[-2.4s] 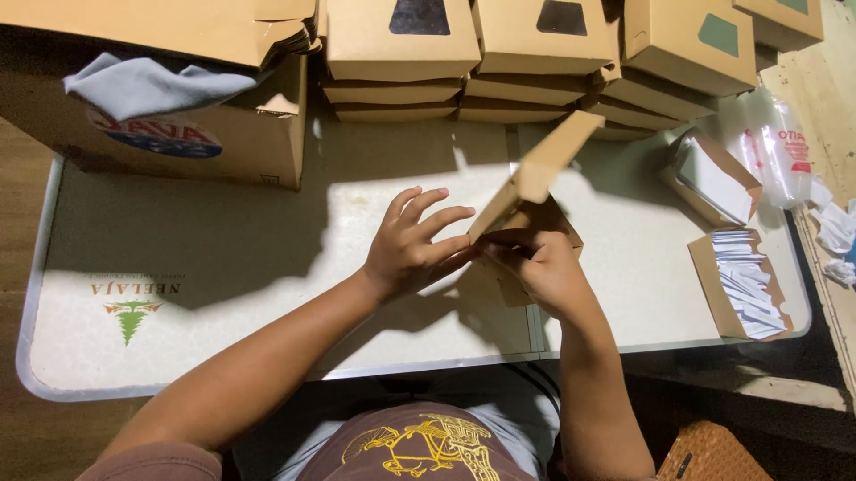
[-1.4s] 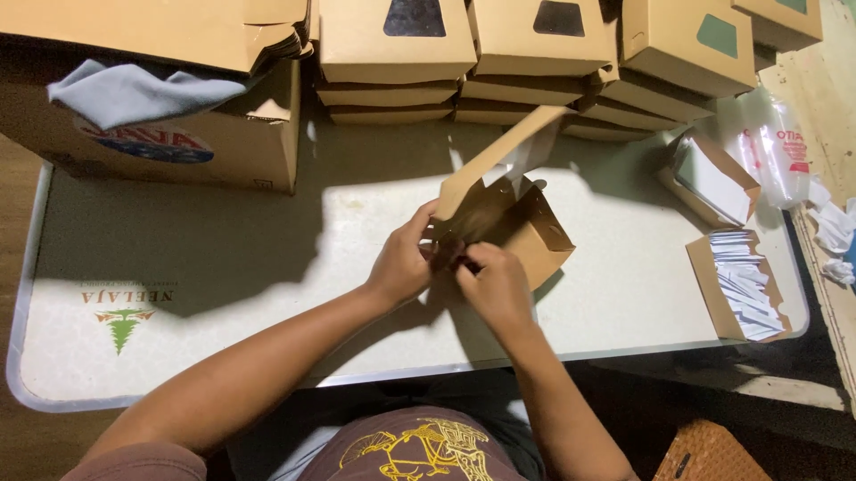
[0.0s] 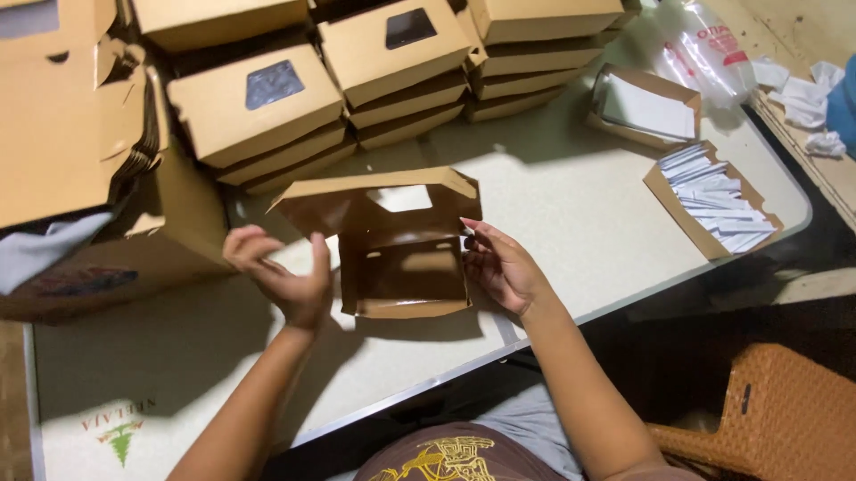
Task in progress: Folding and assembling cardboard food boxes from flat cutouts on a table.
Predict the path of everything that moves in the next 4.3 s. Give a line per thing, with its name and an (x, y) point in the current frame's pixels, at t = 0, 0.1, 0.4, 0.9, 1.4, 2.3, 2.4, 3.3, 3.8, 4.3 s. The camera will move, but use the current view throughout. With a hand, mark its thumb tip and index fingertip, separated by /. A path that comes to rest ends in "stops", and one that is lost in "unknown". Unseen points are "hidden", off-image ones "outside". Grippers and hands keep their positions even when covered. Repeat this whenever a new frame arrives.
brown cardboard food box with window lid: (399, 247) (398, 241) (401, 218) (400, 223) (396, 226) (399, 216) (401, 215) (417, 205) (414, 204) (404, 229)
left hand: (327, 237)/(278, 248) (381, 254)/(373, 272) (459, 255)/(449, 227) (447, 261)/(441, 261) (444, 258)/(433, 260) (443, 262)/(446, 251) (441, 267)/(451, 246) (424, 290)/(434, 278) (421, 297)/(431, 283) (460, 263)/(448, 258)
right hand: (478, 233)/(465, 224) (476, 233)/(463, 224) (467, 240)/(458, 228) (456, 252)/(458, 236) (457, 247)/(459, 240) (457, 247)/(458, 224) (456, 248)/(452, 236) (483, 230)/(475, 246) (495, 223)/(490, 219) (485, 265)/(473, 273)

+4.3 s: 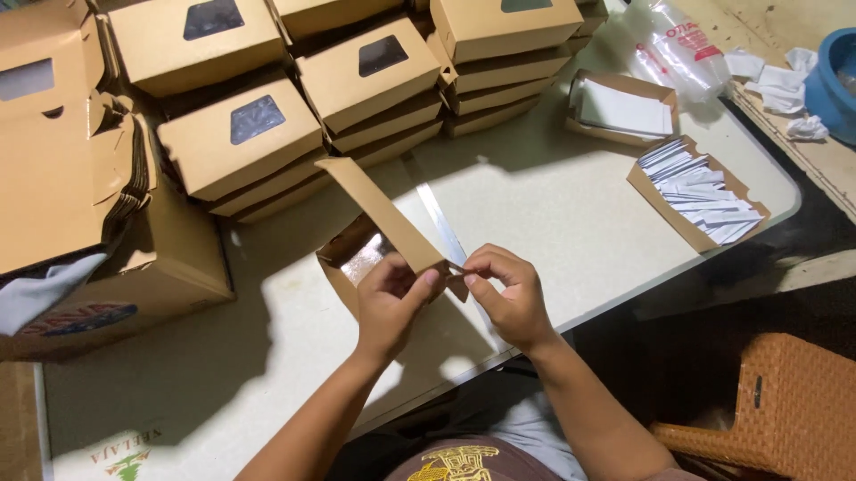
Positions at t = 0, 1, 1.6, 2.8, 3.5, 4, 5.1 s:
brown cardboard food box with window lid: (385, 243) (365, 307) (367, 294) (369, 289) (369, 298) (426, 241) (415, 270)
left hand: (443, 272)/(431, 268) (441, 296)/(441, 285) (428, 296)/(441, 287) (430, 285)/(436, 285) (455, 289)/(452, 274) (336, 243)/(279, 196) (345, 271)/(341, 264)
right hand: (465, 272)/(456, 281) (448, 276)/(451, 278) (444, 283)/(447, 284) (443, 275)/(447, 275) (445, 273)/(467, 227) (508, 217)/(517, 175) (363, 266)/(373, 265)

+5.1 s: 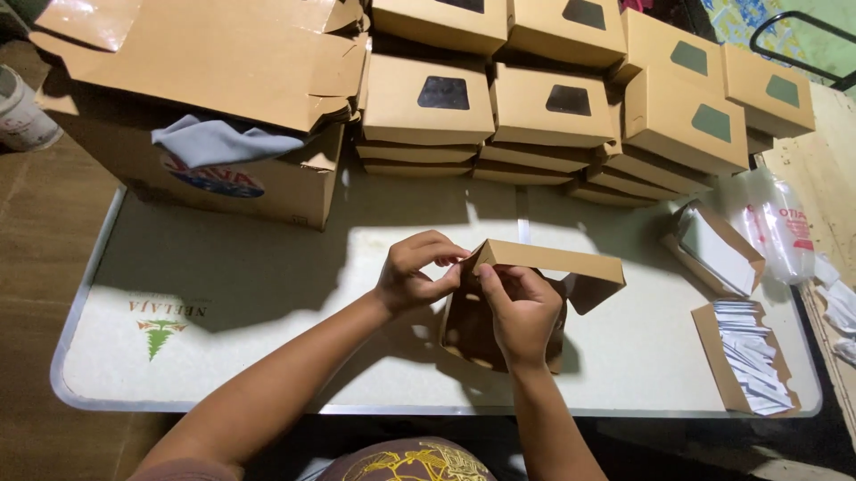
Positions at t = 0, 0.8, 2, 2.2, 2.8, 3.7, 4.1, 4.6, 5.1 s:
brown cardboard food box with window lid: (528, 297) (535, 302) (526, 294) (528, 291) (527, 295) (515, 288) (510, 269) (491, 263) (478, 258)
left hand: (462, 263)/(466, 255) (475, 269)/(476, 264) (478, 280)/(475, 270) (478, 276)/(474, 270) (474, 268)/(476, 262) (493, 316)/(484, 242) (453, 283)/(457, 216) (443, 268)/(431, 186) (437, 261)/(420, 193)
right hand: (480, 267)/(487, 271) (485, 275)/(486, 278) (484, 268)/(485, 272) (485, 267)/(484, 269) (484, 271)/(492, 270) (512, 273)/(525, 277) (463, 290)/(471, 281) (458, 347)/(456, 335) (680, 258)/(683, 236)

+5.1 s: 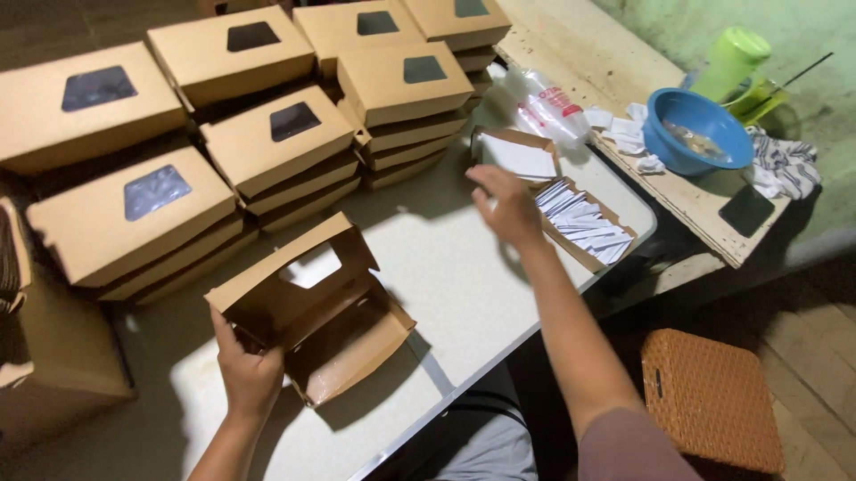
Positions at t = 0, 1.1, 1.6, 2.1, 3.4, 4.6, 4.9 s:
white paper napkin: (518, 158) (554, 133) (499, 196) (391, 262) (338, 355) stops
left hand: (275, 342)/(211, 296) (271, 333)/(226, 291) (281, 329)/(219, 287) (280, 337)/(221, 281) (262, 318)/(216, 282) (256, 317)/(207, 288) (254, 316)/(207, 287)
right hand: (478, 191)/(468, 173) (555, 137)/(548, 140) (491, 187)/(501, 169) (410, 236)/(401, 204) (365, 334)/(352, 307) (579, 202)/(578, 194) (585, 204)/(587, 211)

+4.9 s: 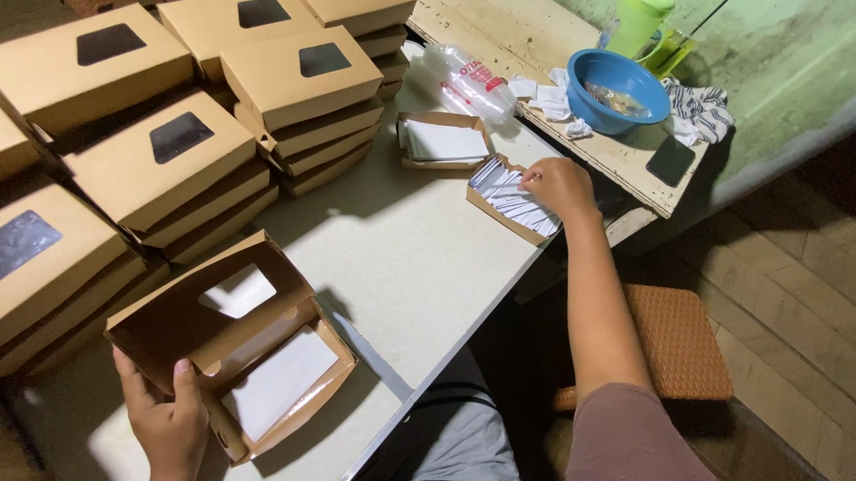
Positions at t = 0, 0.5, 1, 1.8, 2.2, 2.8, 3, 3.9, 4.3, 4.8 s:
brown cardboard food box with window lid: (238, 347) (239, 347) (252, 346) (269, 340) (274, 346) (278, 365) (276, 364) (270, 333) (258, 339) (262, 342)
small white paper-wrapped stick: hidden (519, 173) (456, 239) (267, 403) hidden hidden hidden hidden hidden hidden
left hand: (179, 365)/(114, 345) (181, 365)/(115, 342) (186, 365)/(121, 344) (197, 371)/(145, 333) (186, 390)/(152, 329) (217, 413)/(219, 375) (223, 412)/(218, 372) (212, 394)/(200, 386) (210, 395)/(202, 389) (215, 397)/(210, 390)
right hand: (521, 182)/(524, 189) (533, 180)/(523, 179) (437, 236)/(435, 235) (304, 399)/(294, 383) (371, 369)/(357, 324) (364, 360)/(339, 315) (356, 373)/(338, 341) (327, 359)/(317, 323) (269, 375)/(266, 332) (253, 393)/(253, 345)

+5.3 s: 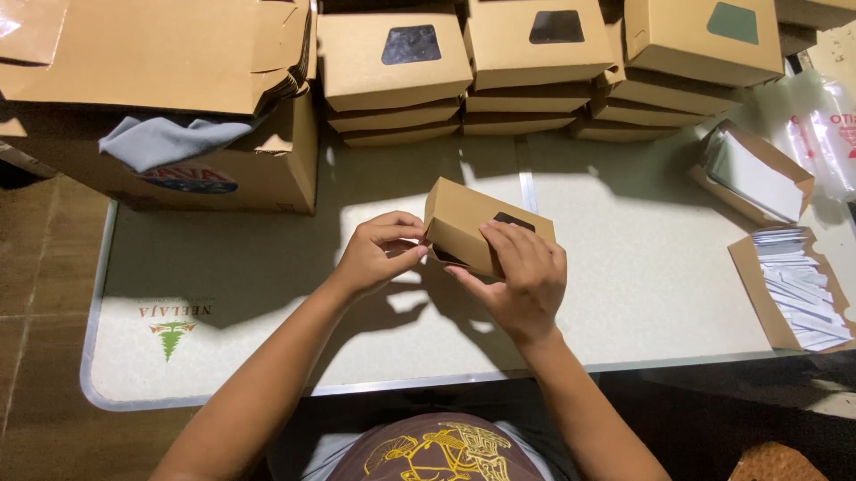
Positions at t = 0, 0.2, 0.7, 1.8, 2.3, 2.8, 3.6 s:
brown cardboard food box with window lid: (488, 230) (490, 230) (491, 227) (507, 238) (506, 231) (509, 231) (500, 232)
left hand: (427, 249)/(431, 236) (427, 249)/(429, 233) (426, 254)/(427, 236) (438, 261)/(434, 255) (437, 259)/(435, 253) (445, 257)/(438, 251) (440, 264)/(463, 235)
right hand: (451, 268)/(480, 230) (443, 265)/(475, 226) (449, 258)/(466, 228) (456, 261)/(449, 245) (468, 269)/(456, 245) (466, 267)/(457, 249) (475, 273)/(463, 236)

